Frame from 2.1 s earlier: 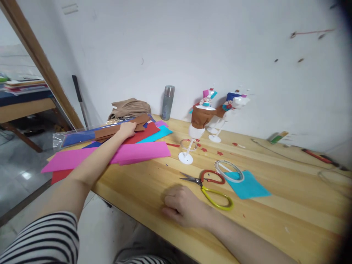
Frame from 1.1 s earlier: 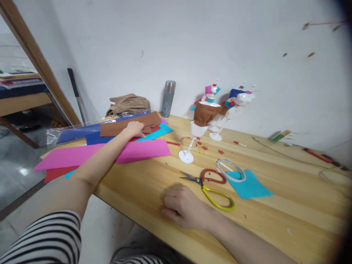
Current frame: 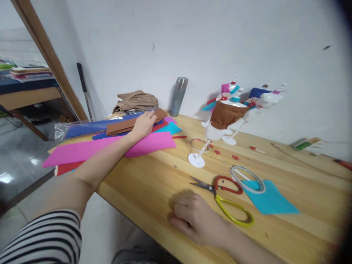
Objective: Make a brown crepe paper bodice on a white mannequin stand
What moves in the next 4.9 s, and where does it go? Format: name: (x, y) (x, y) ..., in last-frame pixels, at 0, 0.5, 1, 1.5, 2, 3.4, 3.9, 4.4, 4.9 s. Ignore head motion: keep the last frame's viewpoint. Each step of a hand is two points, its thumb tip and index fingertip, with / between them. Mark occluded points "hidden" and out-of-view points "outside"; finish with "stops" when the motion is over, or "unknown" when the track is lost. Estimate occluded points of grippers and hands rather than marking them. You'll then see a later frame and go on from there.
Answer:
large brown crepe paper sheet: (130, 128) (139, 127) stops
small brown crepe paper sheet: (129, 124) (137, 121) stops
magenta crepe paper sheet: (107, 147) (107, 147) (107, 147) (107, 147) (107, 147) (107, 147) (112, 144) (120, 145) (120, 147)
left hand: (153, 122)/(154, 120) (160, 141)/(162, 141) (162, 139)/(161, 140) (162, 138)/(162, 140) (161, 138)/(160, 140) (163, 138)/(160, 140) (163, 136)/(161, 137) (167, 144)/(170, 141) (166, 147)/(165, 150)
right hand: (170, 214)/(181, 226) (170, 215)/(181, 226) (222, 173)/(228, 198) (202, 175)/(212, 196) (174, 204)/(185, 216) (188, 194)/(189, 202) (197, 201)/(202, 212) (192, 200)/(196, 208) (192, 200)/(195, 208)

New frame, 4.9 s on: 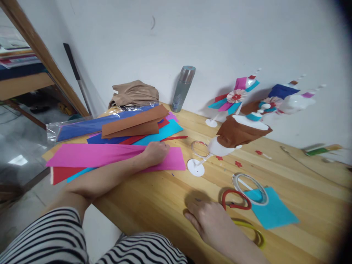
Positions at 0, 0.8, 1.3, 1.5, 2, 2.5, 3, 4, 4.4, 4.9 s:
large brown crepe paper sheet: (137, 129) (137, 129) (118, 130) (125, 128) (130, 125) stops
small brown crepe paper sheet: (135, 120) (135, 120) (118, 123) (130, 116) stops
magenta crepe paper sheet: (114, 155) (111, 152) (111, 152) (111, 152) (111, 152) (111, 152) (111, 152) (111, 152) (111, 152) (107, 151)
long turquoise crepe paper sheet: (149, 139) (149, 139) (149, 139) (149, 139) (149, 139) (149, 139) (149, 139) (156, 133) stops
dark blue crepe paper sheet: (105, 139) (105, 139) (104, 137) (111, 137) stops
red crepe paper sheet: (134, 139) (151, 128) (145, 116) (127, 137) (130, 136) stops
left hand: (165, 150)/(164, 153) (146, 128)/(146, 131) (137, 119)/(138, 122) (149, 126)/(151, 124) (151, 132)/(151, 132) (151, 133)/(148, 126) (150, 128)/(146, 130) (152, 128)/(151, 129) (163, 152)/(157, 150) (158, 150)/(155, 153)

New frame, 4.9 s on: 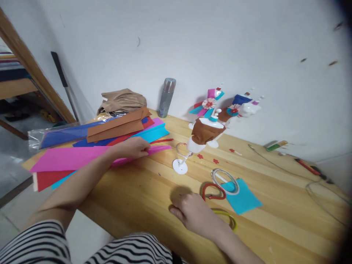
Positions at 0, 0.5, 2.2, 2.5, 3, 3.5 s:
magenta crepe paper sheet: (96, 155) (121, 136) (175, 241) (175, 240) (177, 249) outside
long turquoise crepe paper sheet: (143, 136) (143, 136) (143, 136) (119, 152) (121, 139) (118, 137)
left hand: (146, 152)/(143, 156) (134, 132)/(123, 136) (129, 138)/(134, 125) (130, 144)/(128, 139) (123, 134)/(124, 134) (126, 131)/(124, 127)
right hand: (174, 206)/(179, 213) (177, 216)/(166, 181) (216, 262)/(196, 243) (211, 250)/(192, 244) (212, 263)/(192, 254) outside

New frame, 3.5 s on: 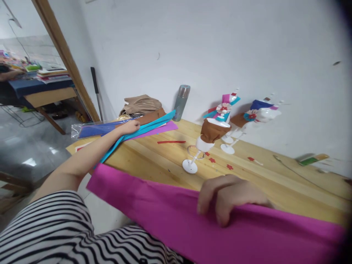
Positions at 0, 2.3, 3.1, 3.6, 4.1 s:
magenta crepe paper sheet: (193, 220) (138, 162) (135, 151) stops
long turquoise crepe paper sheet: (136, 132) (132, 133) (132, 133) (130, 132) (129, 139)
left hand: (142, 130)/(141, 127) (155, 153)/(146, 152) (155, 136)/(154, 137) (151, 127)/(150, 125) (156, 137)/(154, 135)

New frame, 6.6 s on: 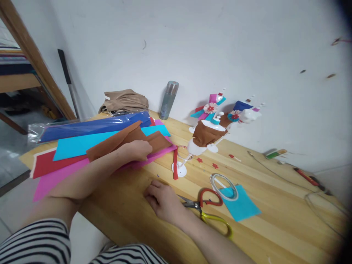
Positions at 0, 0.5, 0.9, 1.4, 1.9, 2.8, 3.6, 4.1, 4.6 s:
large brown crepe paper sheet: (144, 144) (138, 143) (132, 143) stops
small brown crepe paper sheet: (117, 141) (116, 139) (116, 137) (120, 138) (120, 138) (124, 137) (122, 144) (116, 141) (121, 139)
dark blue crepe paper sheet: (124, 125) (124, 125) (124, 125) (124, 125) (124, 125) (124, 125) (124, 125) (124, 125) (132, 122)

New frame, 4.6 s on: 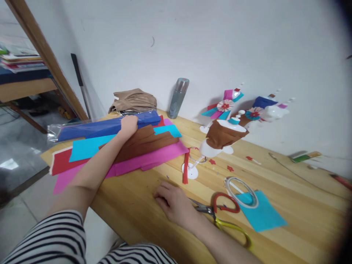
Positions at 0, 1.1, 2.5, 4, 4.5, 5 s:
dark blue crepe paper sheet: (141, 122) (139, 142) (152, 149) stops
pale pink crepe paper sheet: hidden hidden (137, 116) (198, 183) (156, 199) (156, 213)
left hand: (136, 124)/(136, 123) (150, 126)/(147, 126) (129, 115)/(129, 117) (146, 132)/(149, 139) (185, 198)/(178, 201) (185, 186)/(176, 188)

